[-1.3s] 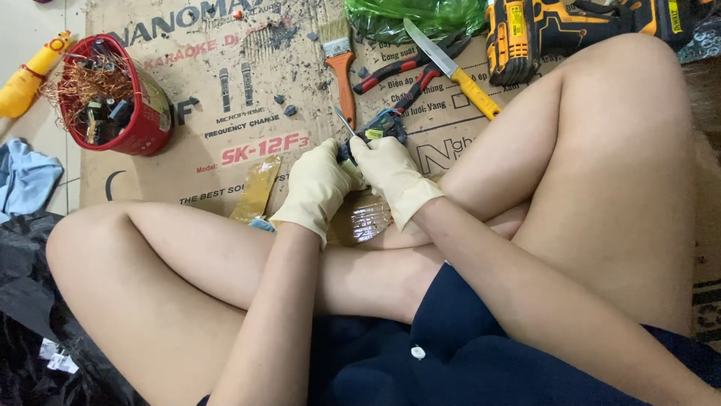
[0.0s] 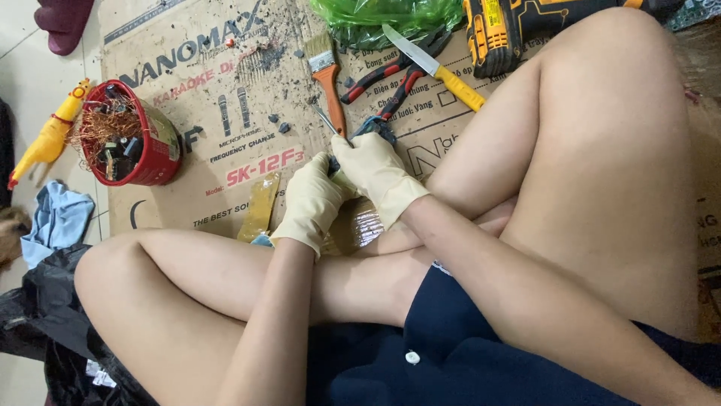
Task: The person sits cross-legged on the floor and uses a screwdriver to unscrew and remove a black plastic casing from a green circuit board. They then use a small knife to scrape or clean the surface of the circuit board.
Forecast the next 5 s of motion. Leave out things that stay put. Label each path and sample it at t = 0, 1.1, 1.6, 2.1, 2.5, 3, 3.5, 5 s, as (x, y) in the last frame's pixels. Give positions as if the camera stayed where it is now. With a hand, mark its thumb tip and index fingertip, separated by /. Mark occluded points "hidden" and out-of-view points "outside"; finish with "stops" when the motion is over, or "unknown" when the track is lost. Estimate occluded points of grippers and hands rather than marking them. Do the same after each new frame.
small screwdriver: (337, 133) (362, 175) (361, 175) (361, 175) (364, 177) (365, 177) (381, 168) (380, 166)
black-cased circuit board: (356, 151) (357, 157) (355, 157) (355, 157) (356, 156) (343, 162) stops
right hand: (335, 139)/(344, 160) (368, 174)/(379, 182) (365, 175)/(380, 182) (365, 176)/(381, 184) (369, 180)/(382, 188) (362, 183)/(381, 196) (367, 165)/(385, 185) (375, 163)/(386, 171)

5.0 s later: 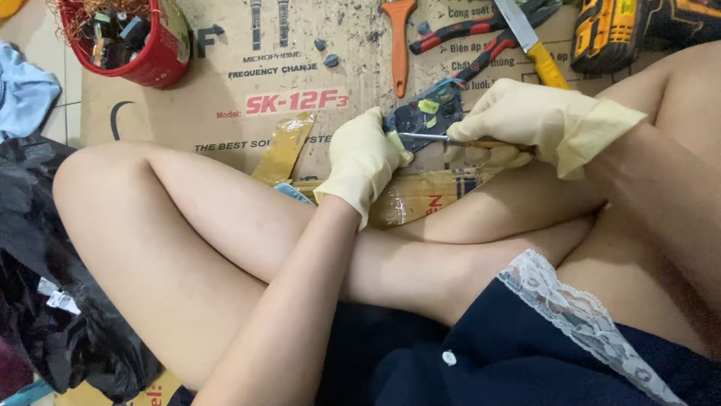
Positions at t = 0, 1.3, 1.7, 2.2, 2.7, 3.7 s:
small screwdriver: (455, 139) (435, 142) (440, 128) (440, 116) (438, 105) (433, 111)
black-cased circuit board: (420, 122) (418, 116) (424, 119) (435, 129) stops
left hand: (408, 160)/(386, 135) (406, 157)/(382, 130) (408, 137)/(384, 128) (386, 116)/(373, 105) (392, 101)/(386, 107) (373, 100)/(371, 110)
right hand: (453, 135)/(459, 147) (437, 144)/(448, 165) (451, 139)/(444, 155) (452, 131)/(437, 140) (451, 117)/(440, 128) (442, 118)/(438, 124)

